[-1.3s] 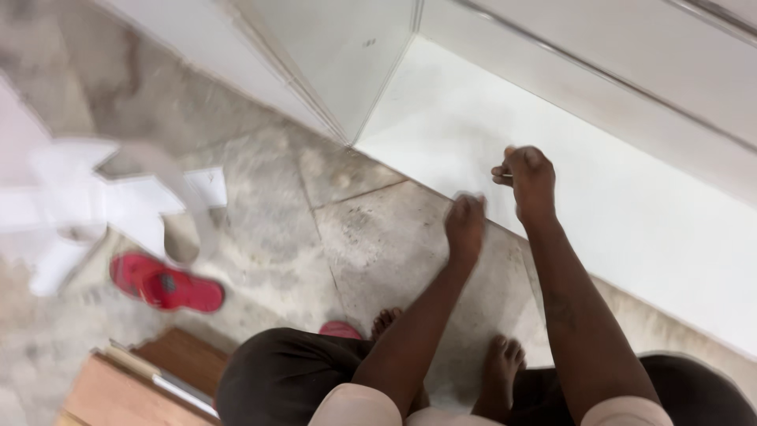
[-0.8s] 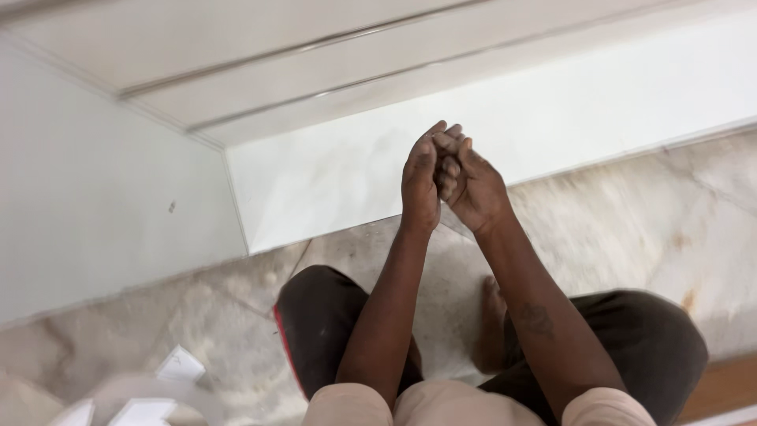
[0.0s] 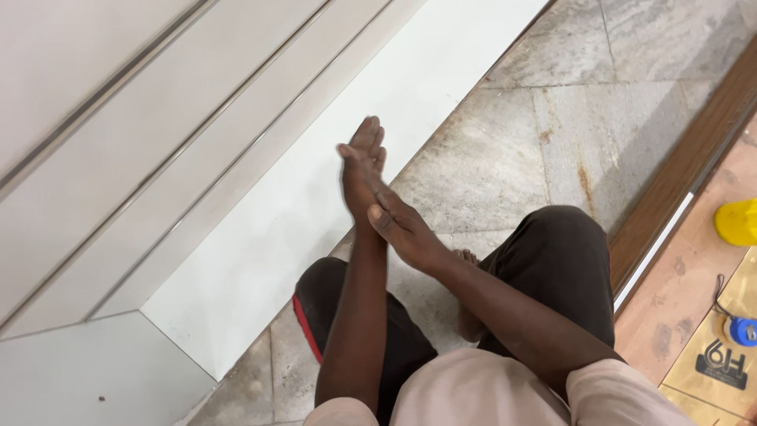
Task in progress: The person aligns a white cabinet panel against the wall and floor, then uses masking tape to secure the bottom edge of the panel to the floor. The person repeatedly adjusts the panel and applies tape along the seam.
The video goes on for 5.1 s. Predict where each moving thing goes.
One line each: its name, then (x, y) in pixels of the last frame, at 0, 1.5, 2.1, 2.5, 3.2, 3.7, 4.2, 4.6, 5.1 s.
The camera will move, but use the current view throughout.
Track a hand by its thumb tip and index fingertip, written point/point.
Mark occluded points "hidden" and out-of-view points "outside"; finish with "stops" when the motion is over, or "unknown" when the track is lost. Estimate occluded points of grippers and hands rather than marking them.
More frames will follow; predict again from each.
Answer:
left hand: (342, 147)/(363, 128) (476, 95)/(459, 47) (469, 86)/(475, 52) stops
right hand: (378, 206)/(370, 161) (542, 57)/(530, 66) (488, 49)/(491, 67) (512, 20)/(517, 39) (521, 3)/(536, 20) (480, 46)/(498, 61) (477, 46)/(501, 61) (478, 49)/(501, 62) (465, 60)/(469, 83)

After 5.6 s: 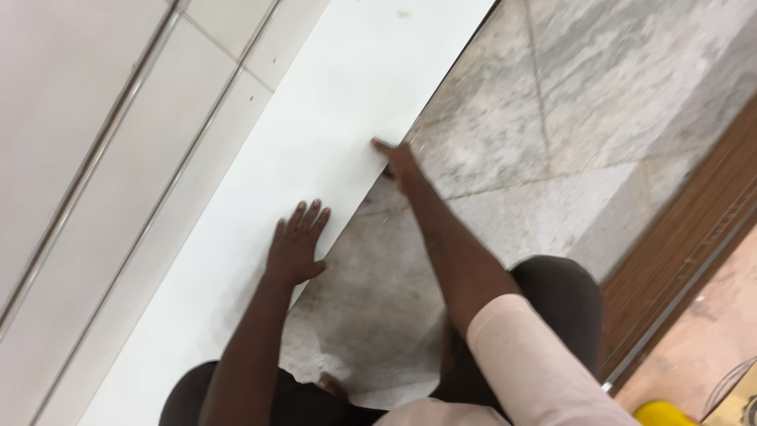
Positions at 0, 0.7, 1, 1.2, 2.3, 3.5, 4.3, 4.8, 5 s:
left hand: (324, 266)/(327, 211) (411, 163)/(401, 104) (423, 120)/(425, 56) (431, 121)/(430, 49) (420, 97)/(432, 52) (420, 94)/(434, 46) (418, 54)/(412, 16) (415, 49)/(410, 16) (415, 46)/(411, 14)
right hand: (374, 141)/(377, 142) (458, 96)/(469, 103) (498, 54)/(505, 67) (524, 13)/(525, 33) outside outside (472, 56)/(463, 60) (491, 24)/(483, 28) (499, 9)/(493, 13)

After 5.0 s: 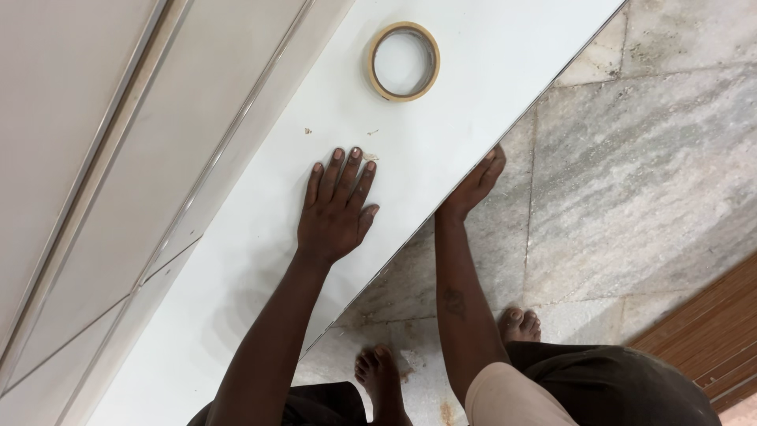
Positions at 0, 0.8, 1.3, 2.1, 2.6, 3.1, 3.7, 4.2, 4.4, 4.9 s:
left hand: (375, 204)/(372, 165) (375, 202)/(371, 162) (374, 199)/(372, 161) (373, 201)/(371, 162) (373, 200)/(372, 162) (360, 230)/(357, 164) (391, 239)/(353, 174) (644, 34)/outside outside outside
right hand: (491, 152)/(484, 140) (456, 191)/(451, 175) (404, 242)/(407, 230) (502, 158)/(501, 128) (428, 212)/(440, 188) (469, 206)/(467, 205) (735, 71)/(721, 95) outside outside/(719, 11) outside

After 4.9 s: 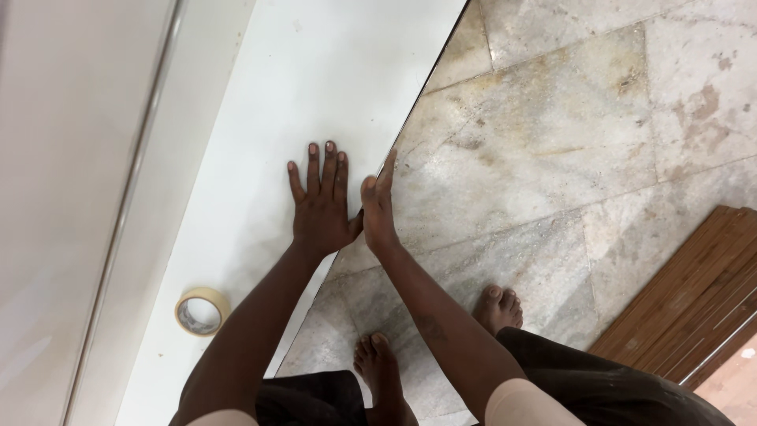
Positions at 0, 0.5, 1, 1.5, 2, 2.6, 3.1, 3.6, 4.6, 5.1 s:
right hand: (371, 175)/(394, 150) (431, 82)/(442, 58) (475, 11)/outside outside outside outside outside outside (450, 69)/(430, 58) outside

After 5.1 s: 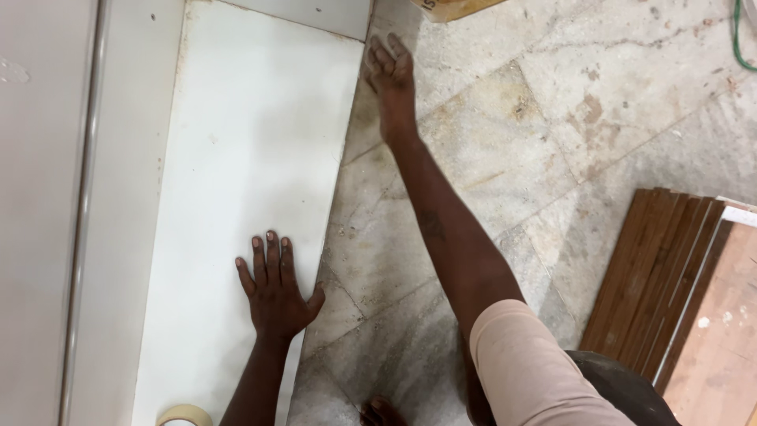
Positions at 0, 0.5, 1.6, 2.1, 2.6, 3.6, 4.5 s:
right hand: (376, 72)/(390, 34) (383, 43)/outside (371, 70)/(377, 28) (366, 55)/(377, 28) (369, 54)/(376, 28) (382, 22)/(376, 13) (360, 84)/(363, 67)

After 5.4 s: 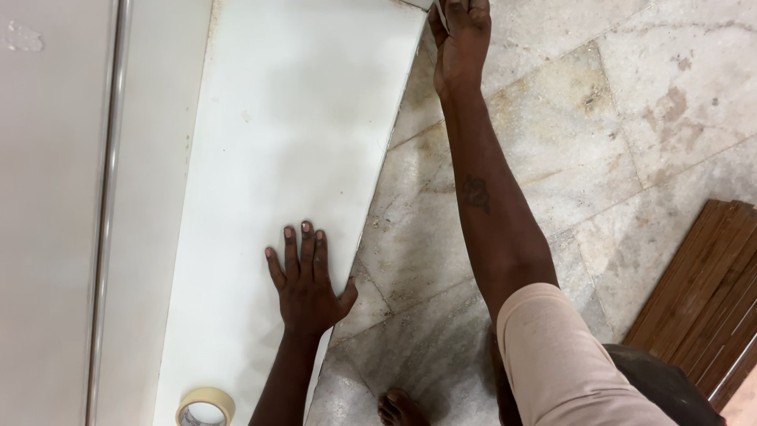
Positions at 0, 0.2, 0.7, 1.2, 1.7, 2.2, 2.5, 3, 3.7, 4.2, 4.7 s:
left hand: (348, 277)/(316, 232) (347, 275)/(316, 231) (349, 277)/(317, 234) (349, 275)/(318, 233) (347, 277)/(319, 232) (347, 279)/(318, 232) (349, 280)/(321, 233) (348, 279)/(320, 233) (401, 254)/(374, 224) (669, 95)/(662, 84) outside
right hand: outside (448, 4)/outside (436, 6)/outside (426, 58)/(436, 34) (405, 118)/(411, 93) (387, 176)/(392, 153) (382, 197)/(386, 177) (431, 161)/(433, 179) (661, 125)/(550, 145) outside/(615, 131) outside

